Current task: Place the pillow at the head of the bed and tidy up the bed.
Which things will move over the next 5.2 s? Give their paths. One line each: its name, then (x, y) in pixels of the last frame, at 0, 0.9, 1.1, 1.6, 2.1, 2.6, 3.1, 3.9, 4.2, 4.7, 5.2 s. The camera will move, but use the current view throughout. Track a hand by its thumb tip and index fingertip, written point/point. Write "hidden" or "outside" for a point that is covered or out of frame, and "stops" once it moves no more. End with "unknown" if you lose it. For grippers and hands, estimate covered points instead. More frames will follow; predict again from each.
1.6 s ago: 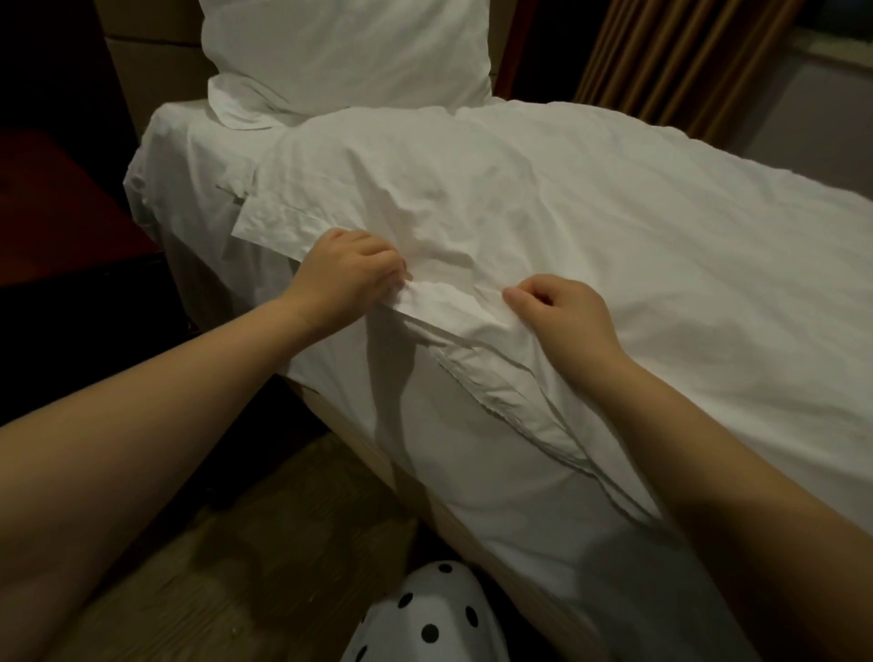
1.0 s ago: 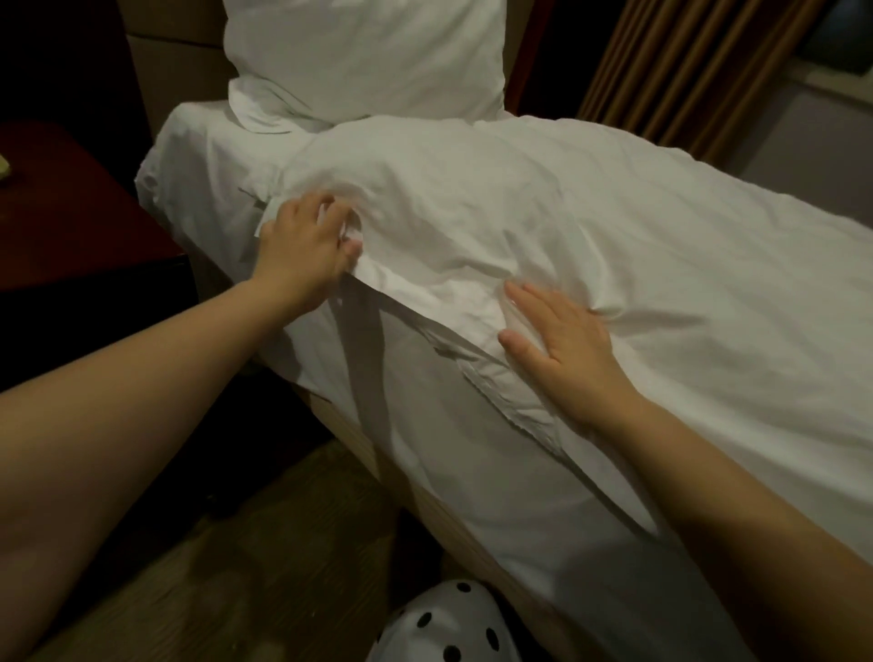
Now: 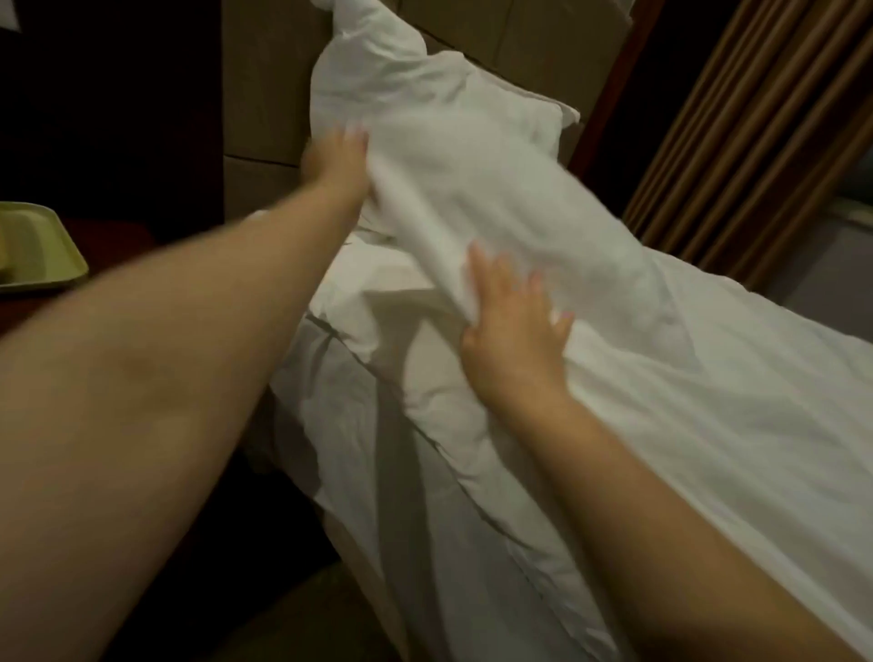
white duvet: (655, 410) (676, 424) (646, 424) (634, 413) (590, 369) (580, 355) (661, 243) (557, 302) (537, 301) (548, 310) (551, 306)
left hand: (358, 139)/(365, 154) (432, 320)/(437, 329) (434, 349)/(426, 349) (409, 401)/(411, 402) (392, 304)/(341, 263) (440, 303)/(383, 276) (473, 224)/(420, 239) (404, 270)/(386, 288) (414, 252)/(403, 250) (416, 276)/(394, 292) (386, 286)/(370, 294)
right hand: (478, 326)/(481, 248) (437, 385)/(441, 344) (419, 402)/(439, 346) (429, 421)/(449, 365) (411, 485)/(432, 408) (410, 466)/(427, 408) (471, 198)/(449, 207) (452, 214)/(465, 236) (471, 246)/(498, 266) (487, 246)/(513, 265) (476, 227)/(494, 239)

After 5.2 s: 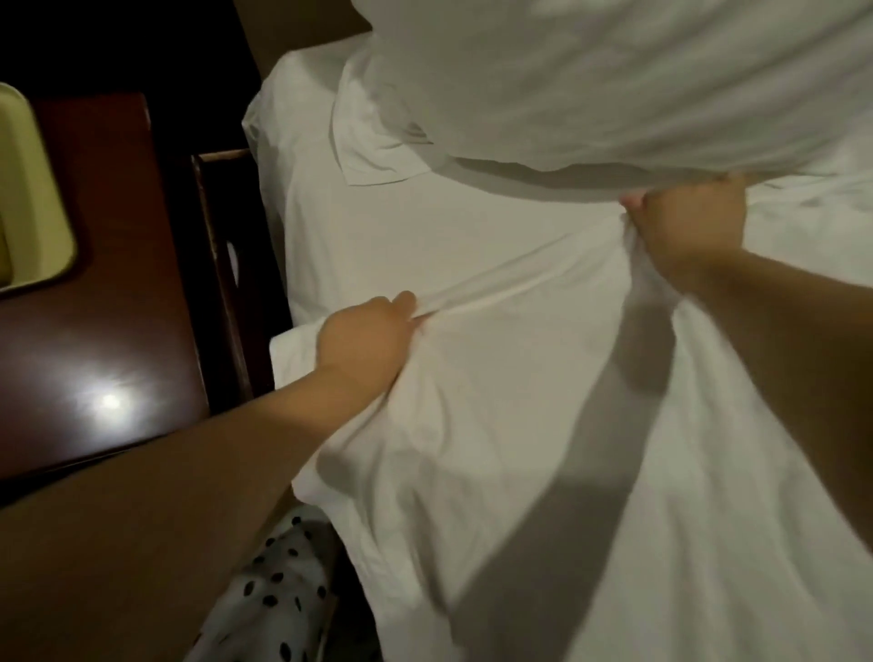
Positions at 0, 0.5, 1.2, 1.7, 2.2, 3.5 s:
white duvet: (614, 450) (706, 456) (833, 401) outside outside outside
left hand: (413, 314)/(394, 309) (555, 285)/(546, 229) (807, 227)/(749, 219) outside outside outside
right hand: (635, 190)/(657, 218) (688, 232)/(725, 185) outside outside outside outside

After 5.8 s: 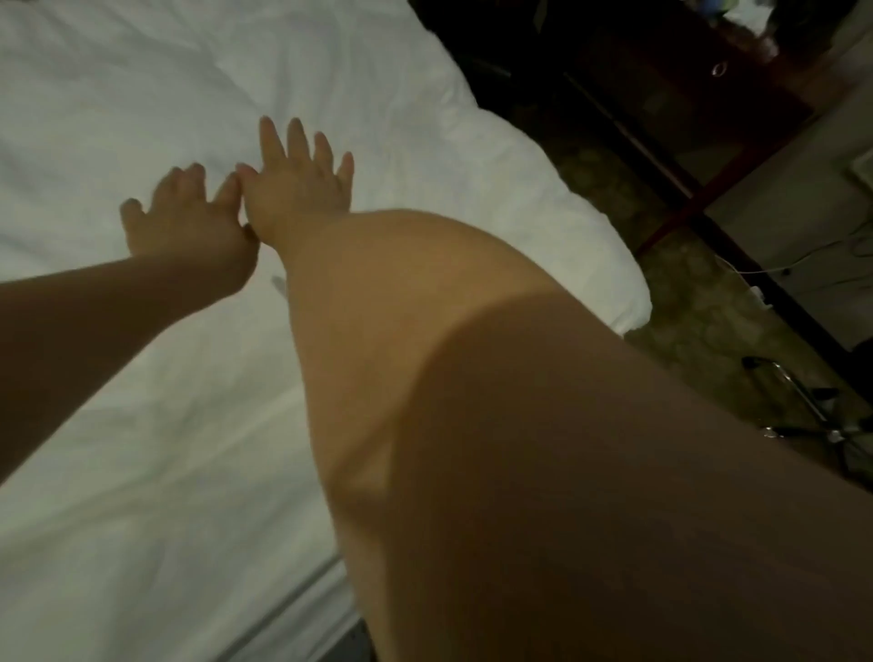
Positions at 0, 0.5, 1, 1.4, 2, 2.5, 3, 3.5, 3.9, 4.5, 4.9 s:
white duvet: (218, 328) (352, 157) (453, 177) (485, 186) (531, 239) (478, 311) (481, 326) (517, 315) (508, 303) (545, 224) (491, 213)
left hand: (257, 230)/(232, 176) (433, 184)/(413, 152) (547, 199)/(528, 177) (563, 217)/(551, 203) (601, 288)/(577, 263) (539, 370)/(529, 362) (572, 380)/(540, 368) (582, 353)/(566, 354) (602, 369)/(583, 348) (635, 264)/(616, 239) (573, 219)/(553, 195)
right hand: (251, 164)/(277, 119) (431, 157)/(440, 133) (542, 194)/(543, 172) (560, 209)/(573, 196) (608, 286)/(598, 258) (578, 344)/(561, 335) (590, 381)/(586, 344) (609, 322)/(601, 315) (623, 356)/(602, 334) (637, 268)/(620, 248) (558, 220)/(551, 211)

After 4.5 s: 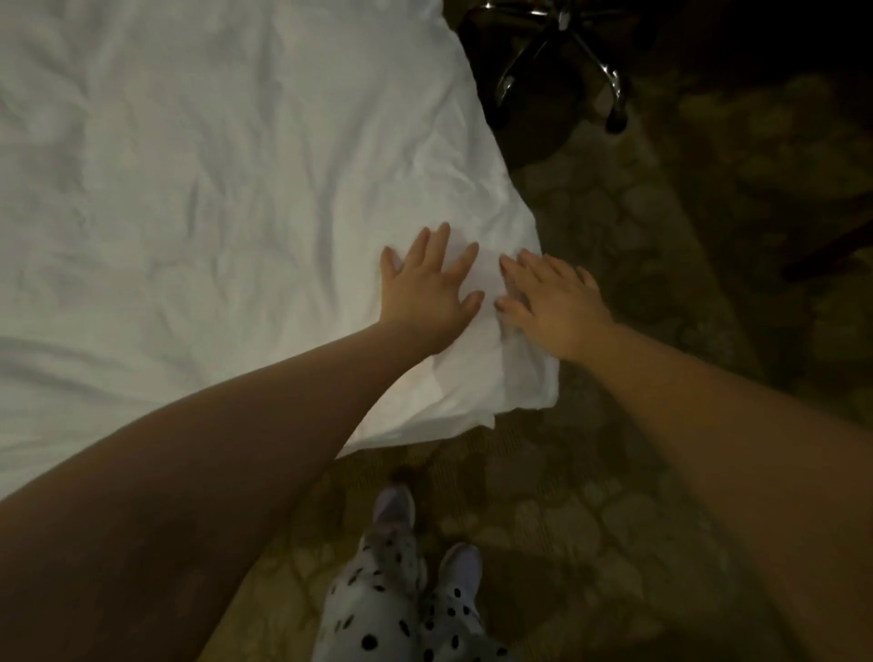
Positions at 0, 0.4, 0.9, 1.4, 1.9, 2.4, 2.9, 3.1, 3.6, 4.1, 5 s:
white duvet: (218, 191) (263, 174) (291, 160) outside outside outside outside outside hidden outside outside
left hand: (483, 285)/(473, 234) (463, 189)/(445, 145) (481, 182)/(454, 160) (494, 77)/(407, 25) (363, 44)/outside (292, 34)/outside (107, 124)/outside outside outside outside unknown
right hand: (497, 292)/(504, 251) (450, 187)/(485, 171) (466, 182)/(469, 201) (428, 16)/(425, 45) outside outside outside outside outside outside unknown

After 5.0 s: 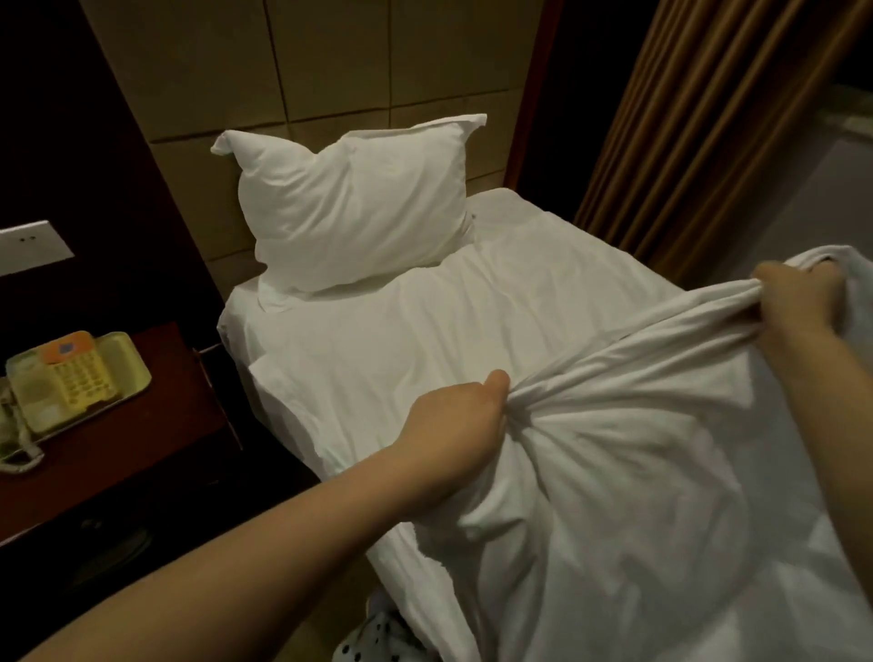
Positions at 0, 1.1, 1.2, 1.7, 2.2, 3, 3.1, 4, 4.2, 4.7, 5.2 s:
white duvet: (573, 423) (419, 315) (440, 334) (467, 325) (523, 377) (548, 264) (539, 279) (532, 370) stops
left hand: (499, 397)/(493, 392) (286, 304)/(291, 309) (300, 295)/(304, 299) (433, 273)/(448, 256) (525, 319)/(552, 293) (532, 199)/(538, 169) (523, 191)/(525, 167) (557, 227)/(568, 208) (575, 240)/(591, 218) (640, 365)/(670, 330) (753, 551)/(787, 492)
right hand: (752, 267)/(775, 260) (391, 237)/(413, 227) (396, 254)/(416, 244) (499, 266)/(509, 234) (620, 338)/(668, 342) (591, 126)/(617, 117) (571, 152)/(591, 141) (601, 233)/(621, 222) (628, 245)/(654, 233) (731, 408)/(776, 392) outside

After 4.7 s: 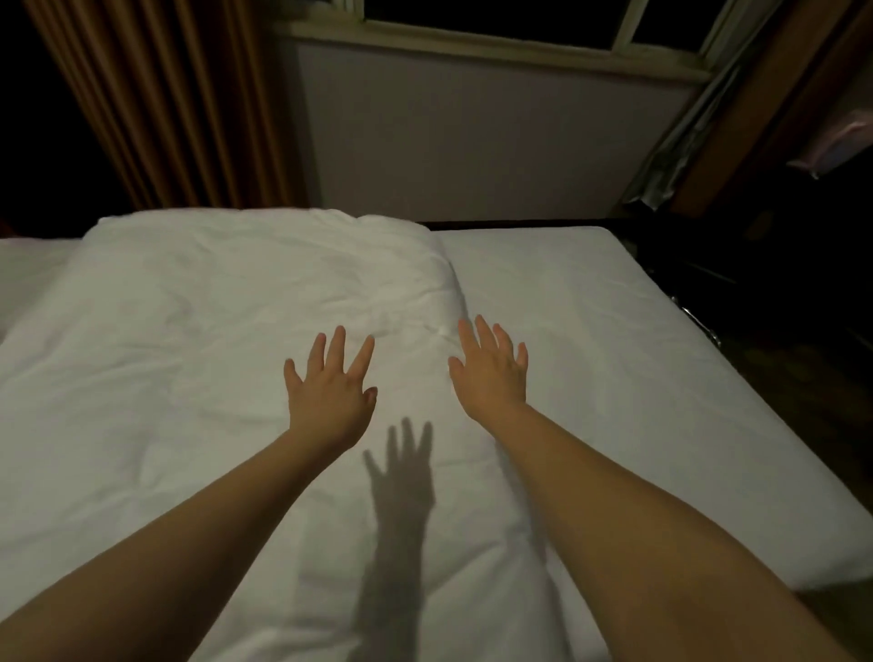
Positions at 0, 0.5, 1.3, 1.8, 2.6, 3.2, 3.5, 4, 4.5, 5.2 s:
white duvet: (259, 410) (259, 410) (259, 410) (259, 410) (283, 331) (304, 328) (321, 316) (326, 313) (323, 326) (305, 475)
left hand: (376, 380)/(367, 328) (552, 445)/(533, 388) (637, 404)/(609, 357) (526, 338)/(498, 300) (406, 253)/(387, 238) (401, 278)/(374, 266) (402, 269)/(375, 257) (403, 280)/(381, 270) (418, 294)/(394, 284) (276, 418)/(217, 379)
right hand: (456, 352)/(465, 314) (627, 408)/(626, 365) (663, 365)/(651, 319) (560, 284)/(551, 254) (407, 227)/(406, 232) (429, 254)/(421, 249) (421, 228)/(424, 234) (405, 261)/(398, 246) (433, 278)/(429, 269) (352, 353)/(343, 308)

